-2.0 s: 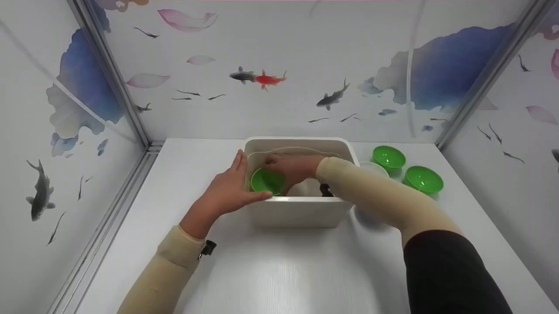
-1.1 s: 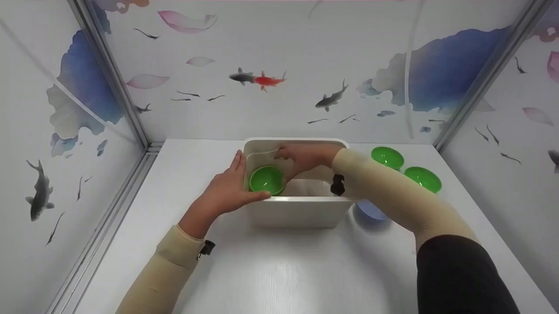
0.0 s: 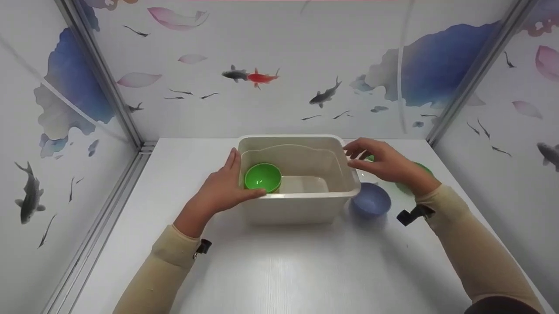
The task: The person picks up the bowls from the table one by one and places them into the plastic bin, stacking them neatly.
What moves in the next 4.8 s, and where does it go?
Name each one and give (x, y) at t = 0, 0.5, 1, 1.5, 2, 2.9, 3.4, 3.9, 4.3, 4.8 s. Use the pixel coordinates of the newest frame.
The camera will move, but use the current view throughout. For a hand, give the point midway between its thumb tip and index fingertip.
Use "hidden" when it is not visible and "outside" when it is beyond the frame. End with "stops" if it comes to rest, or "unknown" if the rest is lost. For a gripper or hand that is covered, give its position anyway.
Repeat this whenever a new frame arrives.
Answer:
blue plastic bowl: (371, 200) (371, 200) (371, 200) (371, 200) (371, 200) (370, 199) (368, 199) (372, 198) (374, 196) (379, 190)
right hand: (350, 160) (374, 174) (385, 179) (391, 182) (383, 190) (376, 197) (372, 199) (375, 199) (377, 196) (382, 191)

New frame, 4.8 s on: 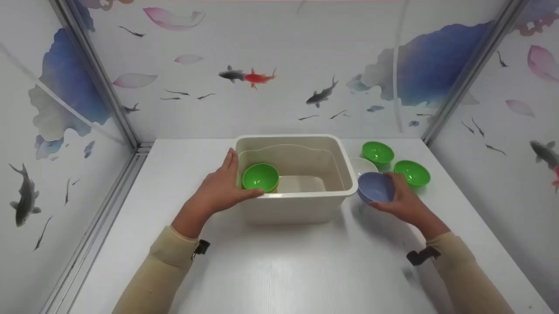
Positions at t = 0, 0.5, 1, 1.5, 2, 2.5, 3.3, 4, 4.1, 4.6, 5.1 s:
blue plastic bowl: (376, 188) (380, 182) (382, 176) (381, 168) (379, 161) (379, 154) (374, 146) (365, 141) (363, 140) (353, 139) (341, 137)
right hand: (379, 190) (383, 183) (386, 177) (384, 170) (382, 163) (382, 156) (377, 148) (368, 143) (366, 142) (358, 140) (346, 140)

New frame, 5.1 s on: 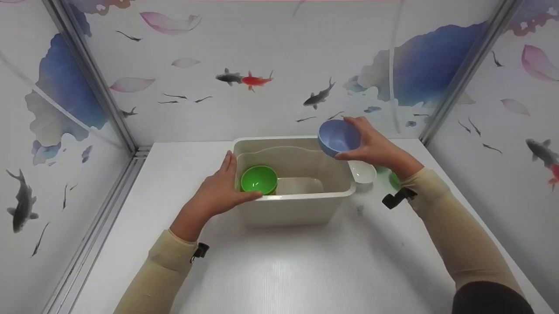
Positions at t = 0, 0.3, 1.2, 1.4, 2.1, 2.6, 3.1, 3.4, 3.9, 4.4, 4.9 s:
blue plastic bowl: (339, 138) (332, 136) (314, 136) (310, 136) (296, 132) (283, 130) (272, 135) (265, 139) (259, 147) (256, 160) (255, 169)
right hand: (343, 141) (336, 139) (319, 138) (316, 138) (302, 135) (289, 134) (277, 138) (270, 143) (265, 149) (261, 161) (260, 169)

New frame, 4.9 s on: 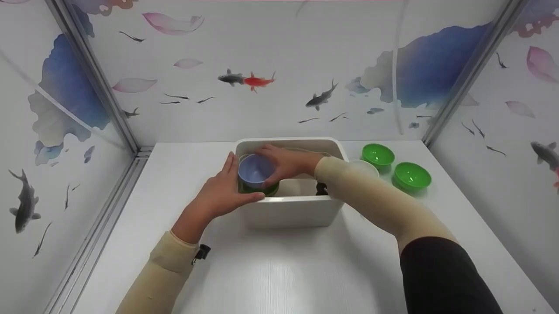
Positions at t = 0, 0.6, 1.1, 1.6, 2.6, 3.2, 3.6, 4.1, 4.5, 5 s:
right hand: (262, 170) (262, 172) (264, 177) (263, 180) (269, 181) (289, 161) (324, 149) (365, 158) (378, 173) (383, 184)

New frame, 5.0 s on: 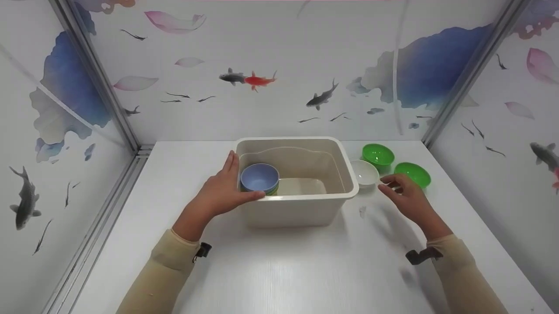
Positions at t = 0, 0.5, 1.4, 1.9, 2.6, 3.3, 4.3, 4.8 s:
green plastic bowl: (412, 176) (412, 176) (411, 177) (411, 176) (410, 176) (413, 175) (402, 169) (394, 163)
right hand: (383, 184) (389, 182) (423, 175) (421, 175) (415, 177) (418, 175) (408, 171) (399, 164)

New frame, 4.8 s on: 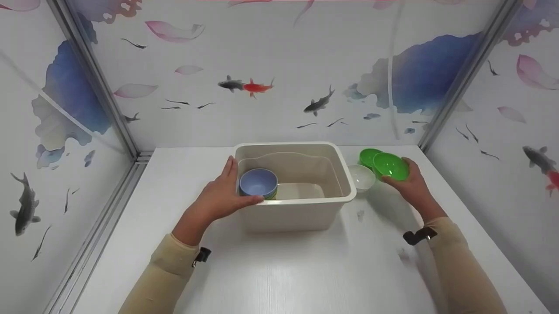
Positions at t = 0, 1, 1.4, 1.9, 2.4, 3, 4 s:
green plastic bowl: (390, 167) (378, 160) (374, 158) (368, 155) (359, 151) (348, 150) (318, 151)
right hand: (396, 168) (383, 161) (379, 158) (373, 155) (364, 152) (353, 152) (325, 154)

